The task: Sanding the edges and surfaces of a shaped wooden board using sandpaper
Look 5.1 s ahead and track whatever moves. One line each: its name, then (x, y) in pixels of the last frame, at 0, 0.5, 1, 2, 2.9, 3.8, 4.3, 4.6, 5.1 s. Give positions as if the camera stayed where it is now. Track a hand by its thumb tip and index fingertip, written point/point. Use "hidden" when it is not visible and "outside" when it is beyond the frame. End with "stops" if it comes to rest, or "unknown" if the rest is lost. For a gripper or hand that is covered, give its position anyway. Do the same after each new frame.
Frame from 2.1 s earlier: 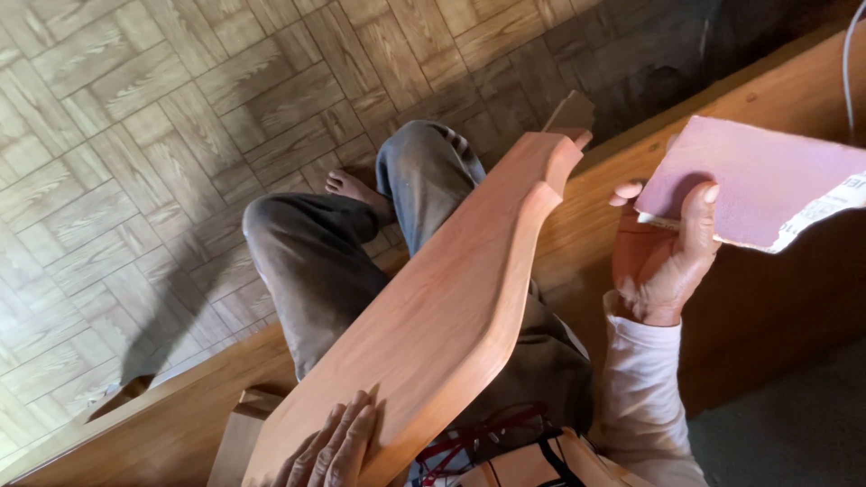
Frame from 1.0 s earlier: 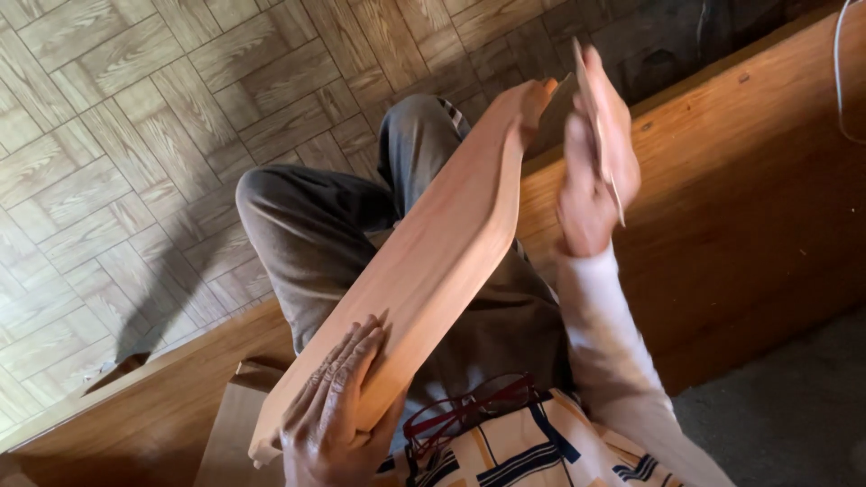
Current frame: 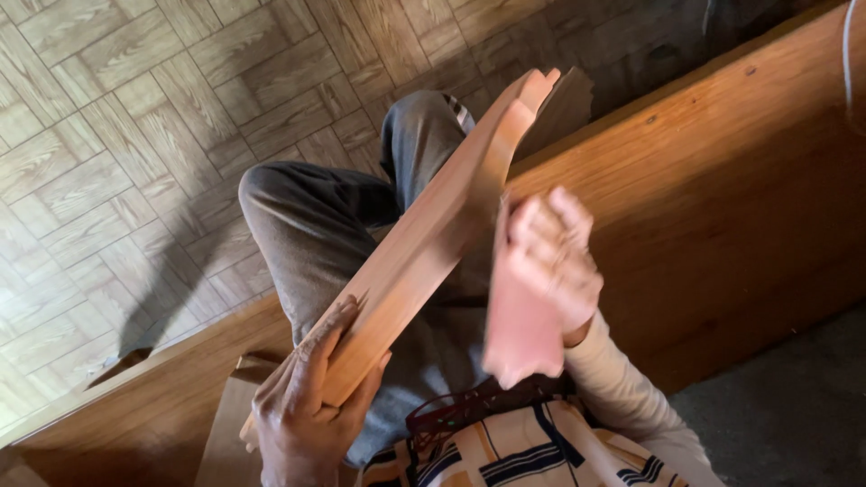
shaped reddish wooden board: (413, 257) (409, 238) (404, 248) (428, 231) (428, 236) (429, 243) (417, 250) (425, 242) (406, 241)
pink sandpaper sheet: (521, 311) (500, 227) (484, 258) (514, 211) (543, 286) (513, 271) (488, 291) (521, 204) (454, 276)
left hand: (380, 351)/(347, 308) (363, 334)/(334, 300) (371, 338)/(337, 296) (370, 341)/(340, 299) (376, 338)/(347, 299) (388, 344)/(354, 303) (383, 343)/(349, 302) (373, 340)/(344, 305) (364, 332)/(331, 303)
right hand: (505, 271)/(506, 254) (460, 263)/(496, 185) (486, 249)/(475, 208) (476, 244)/(508, 170) (533, 329)/(506, 221) (493, 282)/(491, 229) (491, 297)/(474, 253) (484, 212)/(515, 167) (450, 248)/(439, 243)

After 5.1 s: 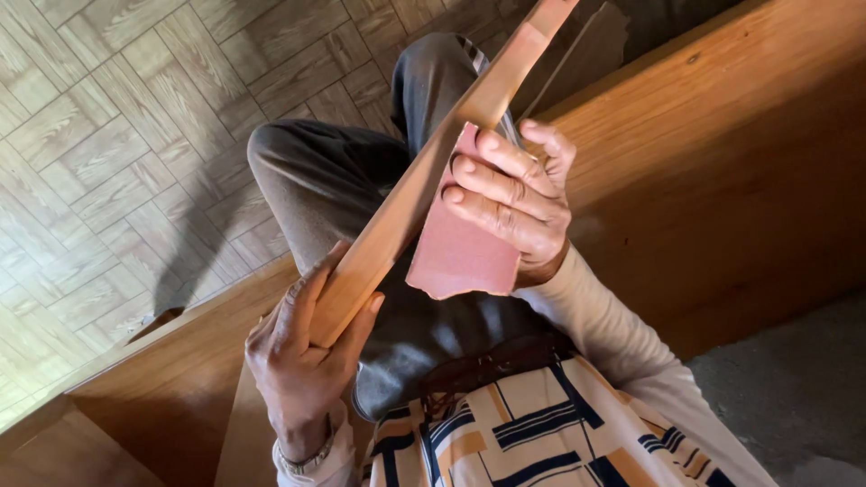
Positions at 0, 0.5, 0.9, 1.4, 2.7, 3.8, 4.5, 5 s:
shaped reddish wooden board: (413, 196) (419, 185) (409, 168) (418, 202) (436, 198) (448, 200) (442, 205) (423, 204)
pink sandpaper sheet: (463, 233) (503, 227) (499, 158) (474, 258) (513, 242) (563, 240) outside outside
left hand: (371, 291)/(335, 261) (365, 289)/(329, 253) (353, 281)/(312, 247) (390, 301)/(350, 262) (387, 297)/(347, 267) (400, 306)/(361, 272) (405, 317)/(366, 275) (413, 316)/(373, 275)
right hand: (459, 203)/(447, 198) (472, 236)/(486, 169) (480, 181)/(499, 112) (461, 234)/(451, 205) (482, 197)/(481, 201) (498, 173)/(506, 156) (650, 15)/outside outside

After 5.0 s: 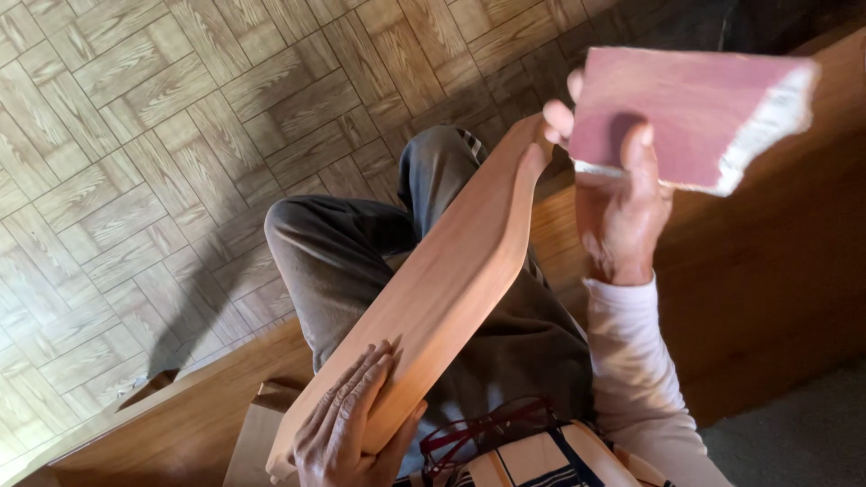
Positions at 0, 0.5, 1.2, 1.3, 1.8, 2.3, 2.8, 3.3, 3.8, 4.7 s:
shaped reddish wooden board: (433, 291) (424, 299) (461, 279) (462, 281) (460, 274) (464, 277) (462, 274) (468, 274) (472, 277) (464, 280)
pink sandpaper sheet: (683, 119) (499, 104) (500, 108) (511, 97) (611, 94) (562, 405) (537, 323) (503, 460) (614, 224) (575, 323)
left hand: (423, 397)/(388, 358) (362, 403)/(347, 357) (441, 387)/(416, 336) (429, 389)/(414, 340) (427, 400)/(431, 347) (424, 397)/(428, 342) (435, 400)/(432, 344) (426, 401)/(423, 345) (430, 407)/(425, 348) (435, 400)/(428, 349)
right hand: (640, 133)/(631, 71) (475, 131)/(451, 114) (468, 146)/(453, 108) (480, 117)/(470, 93) (570, 91)/(577, 64) (538, 327)/(538, 335) (513, 303)/(524, 253) (492, 409)/(455, 421) (573, 260)/(586, 192) (548, 290)/(544, 239)

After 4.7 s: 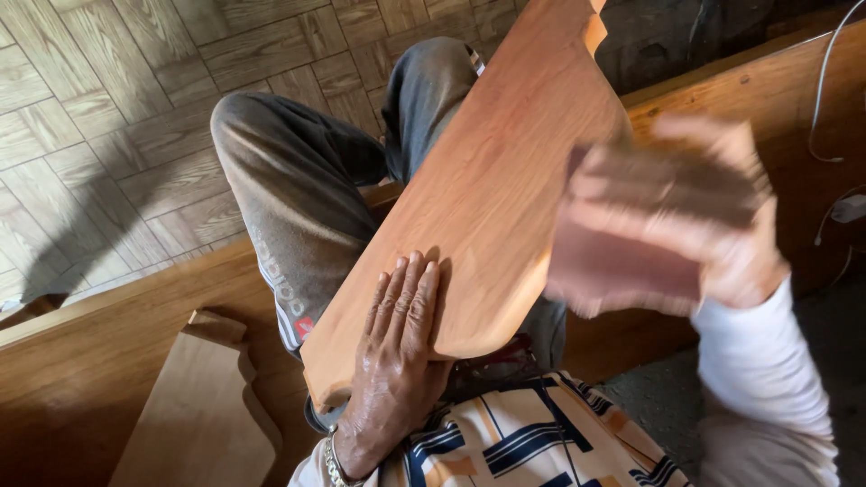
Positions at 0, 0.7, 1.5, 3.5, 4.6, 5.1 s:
pink sandpaper sheet: (625, 243) (554, 392) (613, 195) (587, 251) (651, 175) (540, 249)
left hand: (436, 324)/(440, 269) (428, 326)/(440, 271) (428, 323)/(445, 272) (427, 319)/(446, 272) (427, 323)/(436, 264) (422, 317)/(419, 254)
right hand: (591, 211)/(618, 144) (525, 355)/(495, 352) (585, 221)/(608, 151) (549, 275)/(557, 211) (628, 159)/(719, 88) (519, 266)/(543, 174)

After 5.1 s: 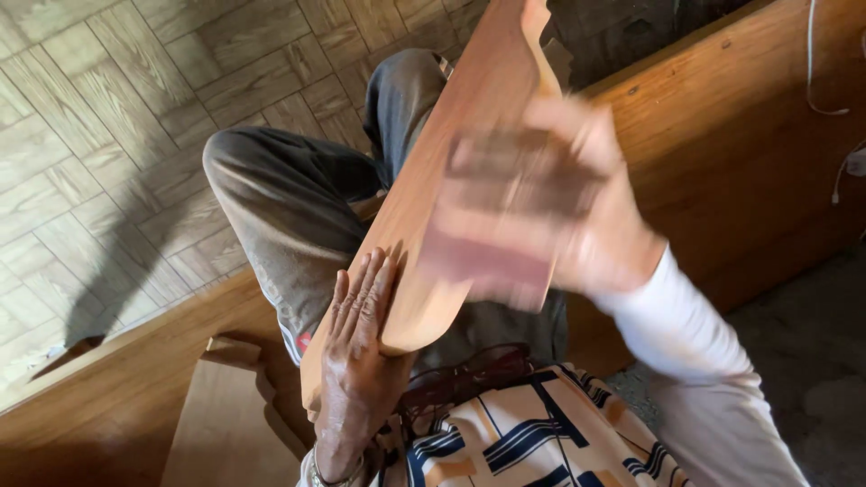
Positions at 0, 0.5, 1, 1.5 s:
shaped reddish wooden board: (440, 189) (427, 187) (447, 108) (453, 96)
pink sandpaper sheet: (487, 243) outside outside hidden
left hand: (402, 322)/(389, 261) (402, 308)/(358, 245) (445, 168)/(422, 64) (412, 106)/(420, 28)
right hand: (474, 263)/(475, 172) outside/(450, 2) outside/(451, 12) (427, 11)/(442, 24)

